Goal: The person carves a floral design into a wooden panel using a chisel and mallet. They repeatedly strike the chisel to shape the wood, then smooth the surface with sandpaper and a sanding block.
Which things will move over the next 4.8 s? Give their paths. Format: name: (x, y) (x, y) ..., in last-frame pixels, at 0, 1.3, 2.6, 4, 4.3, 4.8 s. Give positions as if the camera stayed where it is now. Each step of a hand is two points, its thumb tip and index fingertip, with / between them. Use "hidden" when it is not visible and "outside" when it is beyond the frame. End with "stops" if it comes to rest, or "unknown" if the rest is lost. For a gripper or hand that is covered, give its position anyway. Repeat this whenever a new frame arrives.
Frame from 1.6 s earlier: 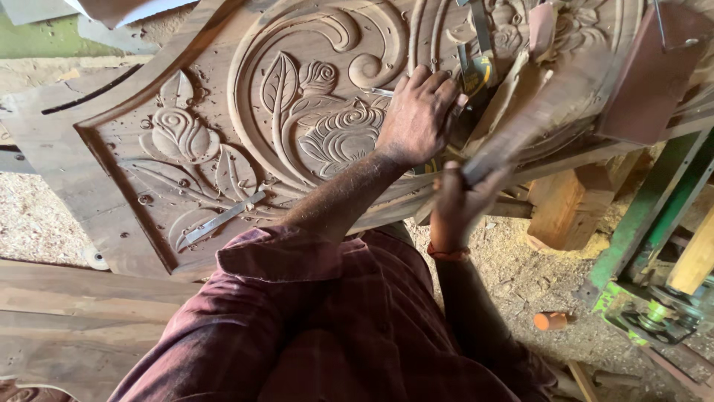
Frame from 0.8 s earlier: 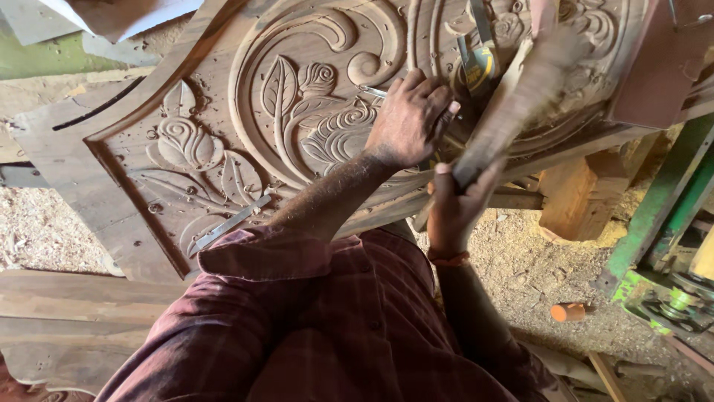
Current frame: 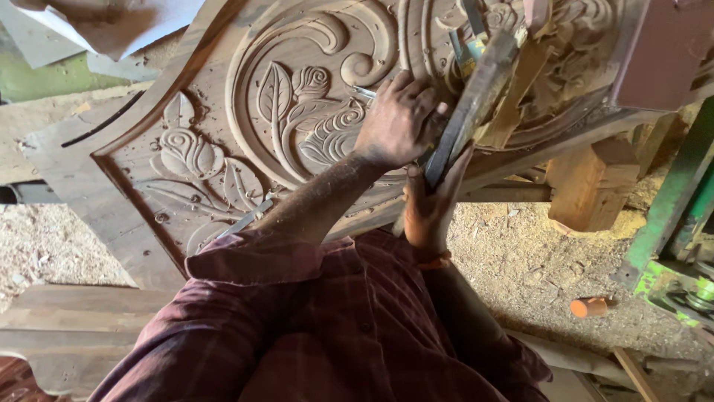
dark wooden mallet stick: (465, 117) (515, 135) (510, 133) (388, 202) (391, 204) (392, 176)
thin metal carving chisel: (370, 95) (358, 155) hidden hidden hidden hidden
left hand: (443, 112)/(436, 98) (349, 152)/(333, 139) (343, 121)/(357, 112) (373, 109)/(365, 110) (372, 107)/(370, 110) (375, 104)/(370, 103)
right hand: (417, 172)/(478, 145) (478, 180)/(537, 136) (473, 189)/(532, 146) (419, 175)/(431, 170) (418, 174)/(432, 164) (416, 167)/(428, 165)

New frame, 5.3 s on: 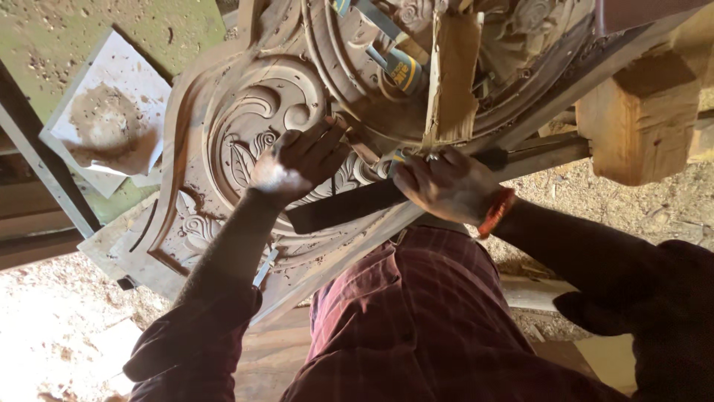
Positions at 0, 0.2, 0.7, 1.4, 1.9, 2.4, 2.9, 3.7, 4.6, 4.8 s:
dark wooden mallet stick: (379, 197) (386, 217) (389, 214) (386, 182) (390, 175) (404, 181) outside outside outside outside
thin metal carving chisel: (332, 182) hidden hidden hidden hidden hidden (267, 193) (271, 202) stops
left hand: (329, 150)/(345, 140) (329, 152)/(345, 137) (332, 149)/(341, 136) (329, 153)/(342, 137) (331, 153)/(339, 138) (276, 123)/(273, 110) (281, 179)/(269, 175) (400, 207)/(394, 202) (381, 210)/(368, 207) (376, 202)/(361, 201)
right hand: (401, 180)/(406, 169) (405, 188)/(411, 179) (413, 173)/(417, 166) (408, 165)/(416, 151) (416, 159)/(399, 144) (436, 163)/(435, 149) (490, 52)/outside (483, 12)/outside (483, 15)/outside (482, 18)/outside

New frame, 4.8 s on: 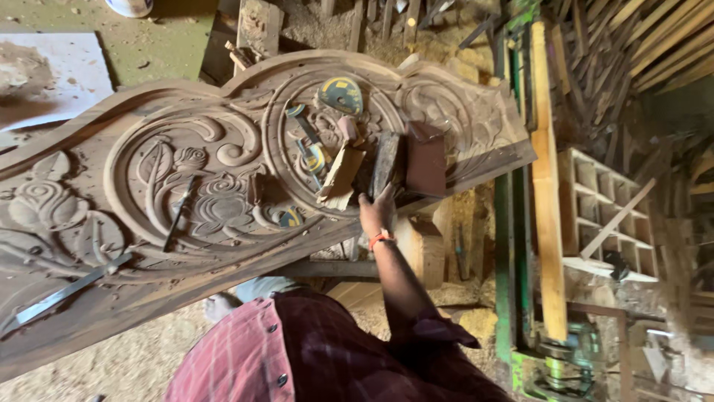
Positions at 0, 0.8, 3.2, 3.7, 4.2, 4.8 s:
dark wooden mallet stick: (385, 170) (389, 204) hidden hidden hidden hidden
thin metal carving chisel: (180, 212) (155, 187) (253, 123) (251, 113) stops
left hand: (265, 253)/(251, 251) (157, 210)/(152, 220) (245, 112)/(241, 118) stops
right hand: (366, 197)/(395, 184) (367, 225)/(377, 215) unknown

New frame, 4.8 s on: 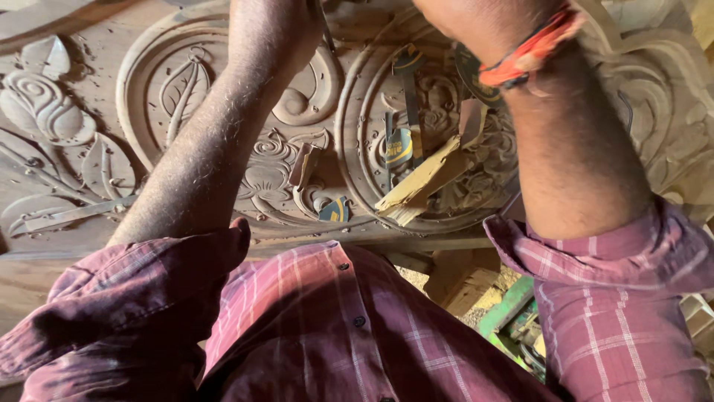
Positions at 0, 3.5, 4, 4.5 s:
thin metal carving chisel: (327, 31) (332, 51) (330, 55) (328, 59)
left hand: (315, 9)/(306, 11) (335, 28)/(331, 24) (336, 26)/(332, 22) (337, 35)/(332, 20)

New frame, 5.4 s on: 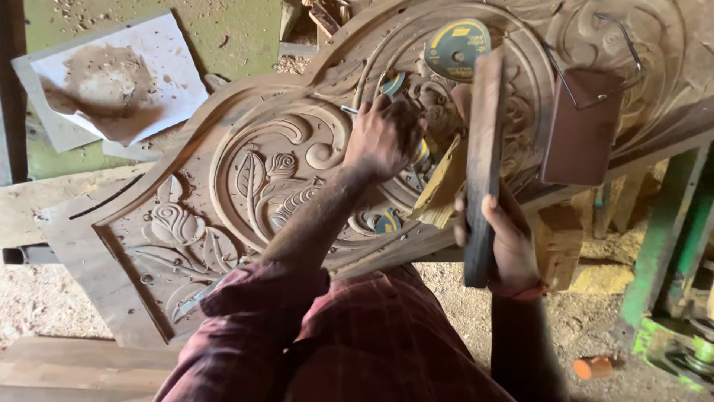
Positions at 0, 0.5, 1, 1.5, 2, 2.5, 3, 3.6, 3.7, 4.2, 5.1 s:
dark wooden mallet stick: (483, 168) (481, 186) (454, 152) (426, 136) (454, 144) (444, 132) (422, 116) (417, 116) (435, 123) (418, 114) (416, 106)
thin metal carving chisel: (355, 113) (350, 102) (346, 100) (343, 101) (345, 97) (343, 95) (337, 100) (338, 95) (338, 95) (337, 92) (330, 93)
left hand: (420, 123)/(414, 117) (417, 106)/(409, 112) (413, 101)/(407, 104) (412, 110)/(400, 117) (410, 100)/(402, 105) (409, 94)/(402, 95) (404, 84)/(394, 90) (405, 87)/(397, 87) (403, 90)/(394, 95) (399, 71)/(390, 75) (393, 67)/(384, 73)
right hand: (482, 204)/(473, 169) (450, 217)/(485, 185) (413, 179)/(458, 157) (406, 166)/(433, 143) (417, 166)/(453, 150) (421, 160)/(460, 140) (418, 155)/(455, 127) (409, 153)/(452, 127) (416, 159)/(456, 136) (423, 148)/(463, 120) (406, 144)/(444, 109)

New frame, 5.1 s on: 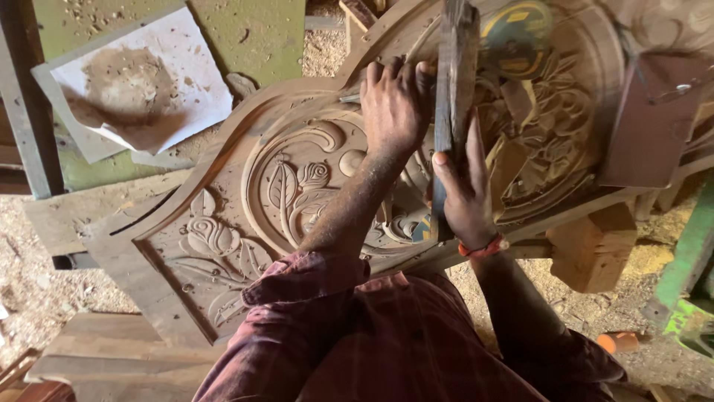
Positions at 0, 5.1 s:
thin metal carving chisel: (356, 99) (271, 141)
left hand: (424, 67)/(412, 71) (293, 136)/(278, 136)

